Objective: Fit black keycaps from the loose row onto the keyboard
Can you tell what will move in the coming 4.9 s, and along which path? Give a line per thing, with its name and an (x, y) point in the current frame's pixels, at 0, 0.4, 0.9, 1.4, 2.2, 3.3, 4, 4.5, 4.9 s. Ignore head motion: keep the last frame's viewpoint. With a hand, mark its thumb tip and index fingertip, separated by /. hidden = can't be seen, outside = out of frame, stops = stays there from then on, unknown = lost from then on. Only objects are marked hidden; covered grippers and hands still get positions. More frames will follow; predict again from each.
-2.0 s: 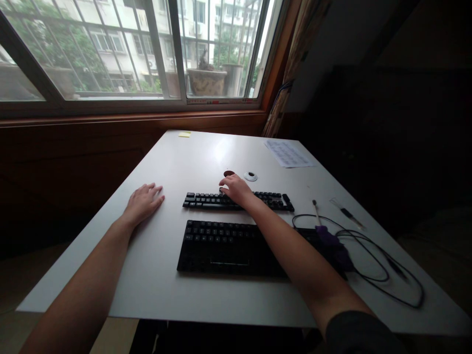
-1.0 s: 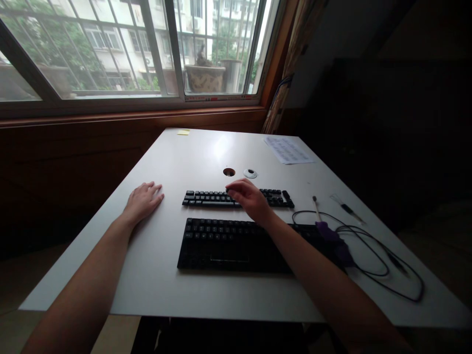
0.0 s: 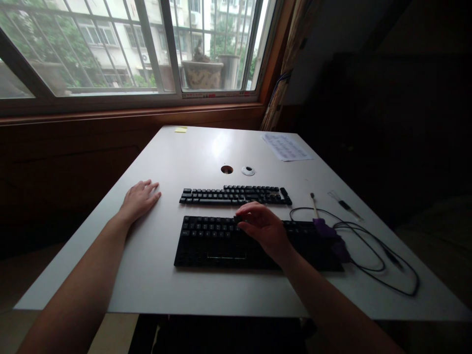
black keycap: (237, 218) (238, 221) (236, 224) (233, 225) (235, 221) (238, 220) (239, 219) (232, 228) (235, 235)
right hand: (239, 225)/(243, 215) (240, 226)/(244, 214) (237, 227)/(238, 217) (234, 230)/(234, 217) (235, 226)/(238, 209) (241, 223)/(241, 218) (243, 222)/(245, 221) (232, 231)/(232, 224) (237, 238)/(233, 235)

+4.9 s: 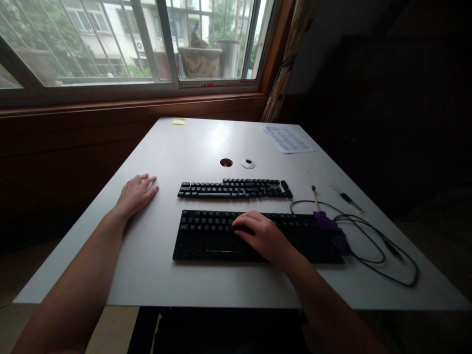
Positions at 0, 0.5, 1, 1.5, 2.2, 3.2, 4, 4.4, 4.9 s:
black keycap: (234, 228) (234, 229) (236, 225) (236, 223) (239, 218) (229, 223) (232, 230) stops
purple cleaning cloth: (331, 231) (331, 231) (331, 231) (331, 231) (331, 231) (325, 223) (239, 230) stops
left hand: (156, 187)/(155, 178) (156, 187)/(154, 178) (156, 187)/(155, 178) (201, 207)/(206, 205) (238, 222)/(237, 219) (227, 226)/(228, 226) (228, 235)/(229, 233) (226, 235)/(229, 234) (229, 236)/(233, 235)
right hand: (236, 231)/(232, 229) (236, 232)/(231, 233) (238, 229)/(234, 222) (237, 226)/(238, 219) (241, 223)/(243, 221) (324, 221)/(325, 224) (242, 234)/(242, 234) (235, 233)/(238, 229) (236, 233)/(237, 232)

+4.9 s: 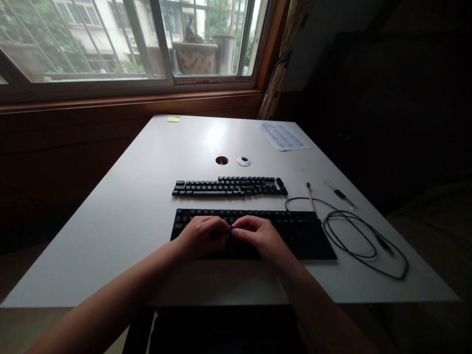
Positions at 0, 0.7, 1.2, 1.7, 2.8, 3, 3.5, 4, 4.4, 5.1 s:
black keycap: (229, 229) (228, 232) (228, 233) (229, 233) (227, 230) (227, 230) (220, 219) (220, 217) (225, 222) (227, 220)
purple cleaning cloth: (232, 228) (231, 231) (231, 233) (236, 234) (245, 238) (246, 238) (258, 230) (338, 229) (331, 233) (331, 233)
left hand: (224, 234)/(228, 233) (225, 236)/(226, 234) (223, 236)/(226, 236) (227, 238)/(227, 235) (224, 234)/(224, 231) (225, 234)/(225, 231) (220, 222)/(216, 218) (221, 221)/(218, 216) (226, 225)/(223, 221) (227, 221)/(226, 217)
right hand: (231, 231)/(232, 230) (232, 232)/(232, 232) (230, 235)/(231, 235) (234, 225)/(234, 229) (234, 235)/(228, 229) (235, 235)/(228, 231) (267, 217)/(266, 214) (364, 208)/(383, 201) (263, 222)/(260, 218) (231, 224)/(230, 218)

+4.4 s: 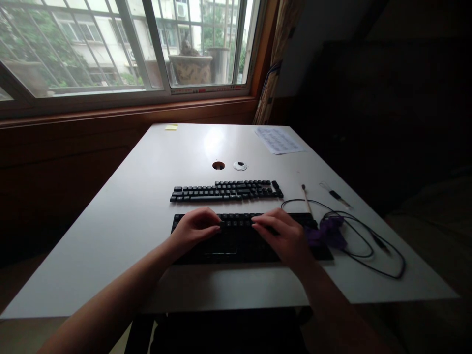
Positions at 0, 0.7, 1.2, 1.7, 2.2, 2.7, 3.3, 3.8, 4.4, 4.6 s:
left hand: (222, 229)/(219, 225) (222, 225)/(222, 220) (223, 226)/(221, 222) (222, 228)/(220, 222) (219, 229)/(220, 220) (219, 229)/(219, 219) (212, 216)/(213, 211) (208, 224)/(215, 219) stops
right hand: (258, 224)/(255, 220) (227, 227)/(226, 222) (227, 231)/(223, 225) (225, 232)/(222, 226) (224, 235)/(219, 228) (224, 234)/(219, 227) (231, 227)/(227, 222) (230, 235)/(229, 232) stops

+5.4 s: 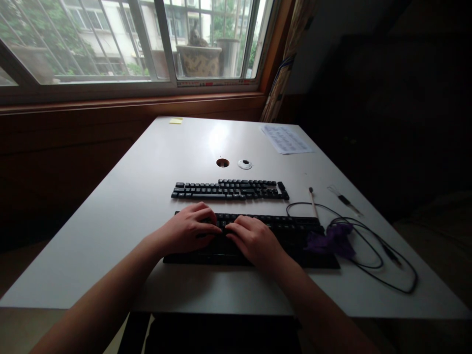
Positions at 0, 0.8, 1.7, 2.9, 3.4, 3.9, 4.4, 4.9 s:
left hand: (212, 235)/(222, 234) (214, 236)/(223, 233) (213, 231)/(220, 233) (214, 235)/(221, 236) (215, 238)/(228, 234) (218, 245)/(230, 236) (219, 247)/(227, 245) (198, 212)/(205, 210)
right hand: (230, 234)/(226, 230) (234, 230)/(229, 227) (229, 234)/(226, 234) (232, 239)/(228, 235) (252, 217)/(247, 217) (253, 214)/(248, 217) (253, 214)/(248, 217) (235, 237)/(227, 232)

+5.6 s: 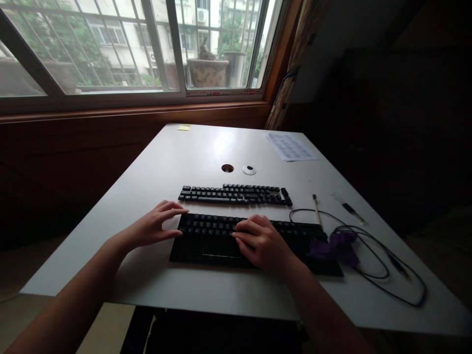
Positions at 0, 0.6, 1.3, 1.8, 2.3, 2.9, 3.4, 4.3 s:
black keycap: (225, 186) (225, 186) (225, 186) (225, 186) (225, 186) (224, 184) (236, 215) (237, 234)
right hand: (238, 240)/(232, 238) (238, 239)/(232, 238) (242, 193)/(235, 188) (234, 188)/(227, 184) (230, 182)/(225, 179) (224, 184)/(222, 182) (239, 217)/(238, 214) (242, 237)/(236, 238)

